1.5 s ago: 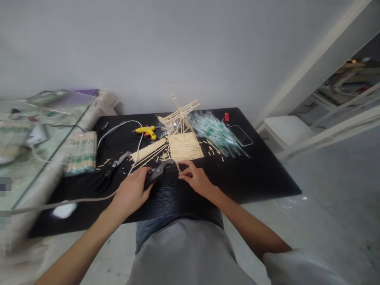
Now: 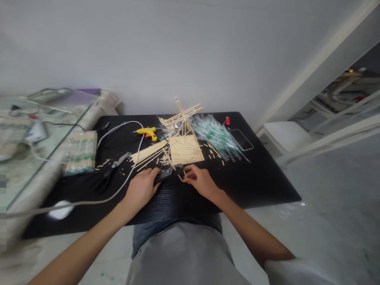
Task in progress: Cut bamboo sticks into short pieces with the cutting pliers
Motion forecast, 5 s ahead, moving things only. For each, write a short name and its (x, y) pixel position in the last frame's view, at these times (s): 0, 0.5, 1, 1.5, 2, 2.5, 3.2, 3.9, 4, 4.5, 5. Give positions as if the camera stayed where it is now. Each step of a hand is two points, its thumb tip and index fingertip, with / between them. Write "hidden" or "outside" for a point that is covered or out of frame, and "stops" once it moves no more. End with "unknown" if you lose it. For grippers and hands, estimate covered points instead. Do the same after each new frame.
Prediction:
black cutting pliers: (165, 173) (166, 175) (166, 175) (168, 176) (170, 177) (169, 184) (158, 156) (173, 160) (176, 160) (181, 167) (182, 168)
bamboo stick: (175, 169) (176, 169) (176, 169) (176, 170) (178, 176) (180, 179) (176, 182) (178, 176) (178, 175) (177, 177) hidden
left hand: (158, 180)/(158, 175) (167, 177)/(161, 186) (168, 176)/(159, 187) (169, 179)/(163, 186) (169, 178)/(159, 189) (172, 183)/(160, 194) (165, 165)/(162, 168) (176, 168)/(173, 173) (177, 169)/(175, 173) (178, 174)/(177, 176) (177, 174)/(177, 174)
right hand: (183, 180)/(183, 172) (181, 177)/(180, 178) (178, 180)/(179, 181) (179, 182)/(180, 186) (179, 184)/(180, 175) (178, 188)/(173, 174) (175, 194)/(170, 180) (176, 178)/(178, 174) (175, 178)/(178, 174) (175, 177)/(177, 175) (175, 177)/(178, 179)

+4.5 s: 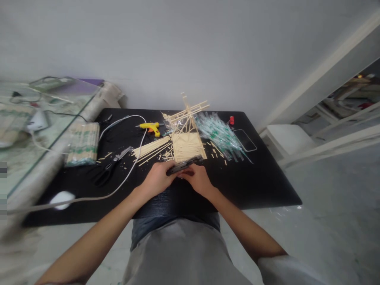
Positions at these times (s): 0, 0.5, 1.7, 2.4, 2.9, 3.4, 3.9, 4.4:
black cutting pliers: (183, 165) (184, 165) (170, 173) (170, 172) (162, 171) (163, 174) stops
short bamboo piece: hidden hidden hidden hidden (181, 169) (189, 168) stops
left hand: (181, 171)/(179, 173) (180, 171)/(180, 172) (159, 180)/(159, 171) (154, 178)/(156, 176) (163, 176)/(154, 174) (167, 175)/(156, 185) (168, 175)/(158, 185) (167, 178)/(160, 186)
right hand: (177, 174)/(179, 172) (177, 174)/(180, 176) (179, 176)/(178, 176) (177, 176)/(180, 180) (182, 177)/(180, 175) (177, 177)/(175, 178) (177, 176)/(179, 184) (179, 180)/(179, 187)

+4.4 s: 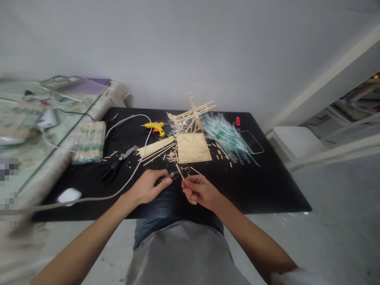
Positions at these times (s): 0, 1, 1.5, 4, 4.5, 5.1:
black cutting pliers: (170, 176) (171, 179) (161, 167) (162, 175) stops
bamboo stick: (182, 176) (189, 185) (218, 165) (216, 167) stops
left hand: (171, 179)/(164, 187) (171, 181)/(159, 191) (156, 173)/(150, 190) (163, 183)/(153, 171) stops
right hand: (184, 182)/(184, 188) (185, 183)/(181, 169) (217, 164)/(212, 154) unknown

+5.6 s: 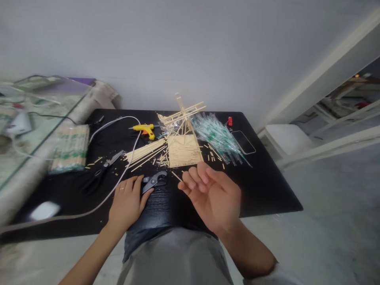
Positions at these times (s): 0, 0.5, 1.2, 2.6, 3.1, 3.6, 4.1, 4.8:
black cutting pliers: (151, 182) (151, 182) (151, 182) (151, 182) (151, 182) (147, 181) (136, 160) (137, 166)
left hand: (151, 189)/(142, 176) (151, 189)/(143, 176) (152, 189)/(144, 177) (153, 189)/(144, 176) (153, 190)/(144, 177) (148, 188)/(142, 176) (134, 169)/(131, 170) (133, 173)/(131, 175)
right hand: (206, 167)/(208, 183) (199, 175)/(200, 181) (190, 178)/(189, 182) (203, 167)/(199, 167) (187, 161)/(183, 163) (183, 166)/(182, 169) (178, 189)/(186, 199) (180, 186)/(187, 197)

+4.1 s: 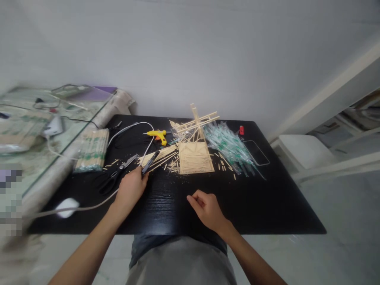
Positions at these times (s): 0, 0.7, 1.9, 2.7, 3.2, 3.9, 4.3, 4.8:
black cutting pliers: (149, 164) (150, 170) (170, 186) (182, 194) (181, 192) (181, 192) (181, 191) (180, 194)
long bamboo stick: hidden (158, 164) (190, 193) (197, 191) (195, 191) (194, 191) (210, 216) (213, 225)
left hand: (147, 172)/(143, 173) (146, 176)/(143, 178) (172, 191)/(173, 190) (181, 200)/(177, 201) (178, 198)/(172, 202) (177, 198)/(171, 203) (181, 197)/(172, 205) (179, 200)/(173, 204)
right hand: (188, 196)/(196, 207) (191, 194)/(197, 205) (191, 194)/(183, 190) (195, 191)/(197, 200) (192, 189)/(192, 196) (192, 189)/(190, 194) (193, 188)/(190, 196) (195, 194)/(192, 202)

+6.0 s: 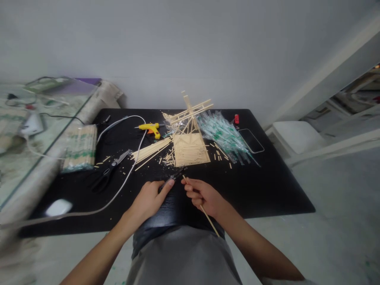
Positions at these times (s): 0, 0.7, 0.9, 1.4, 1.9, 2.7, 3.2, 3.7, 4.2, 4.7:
black cutting pliers: (170, 180) (175, 182) (176, 183) (176, 183) (174, 180) (169, 91) (176, 122) stops
long bamboo stick: (202, 208) (204, 212) (205, 212) (205, 211) (203, 208) (194, 108) (191, 112) (189, 115) stops
left hand: (173, 181)/(163, 199) (174, 188)/(166, 188) (175, 188)/(167, 188) (175, 189)/(166, 193) (173, 187)/(170, 197) (159, 111)/(171, 111) (173, 134)/(170, 123) stops
right hand: (185, 180)/(184, 183) (186, 181)/(182, 187) (186, 181)/(184, 187) (186, 182)/(183, 189) (187, 183)/(184, 190) (193, 110)/(188, 111) (189, 118)/(189, 125) (190, 117)/(190, 130) stops

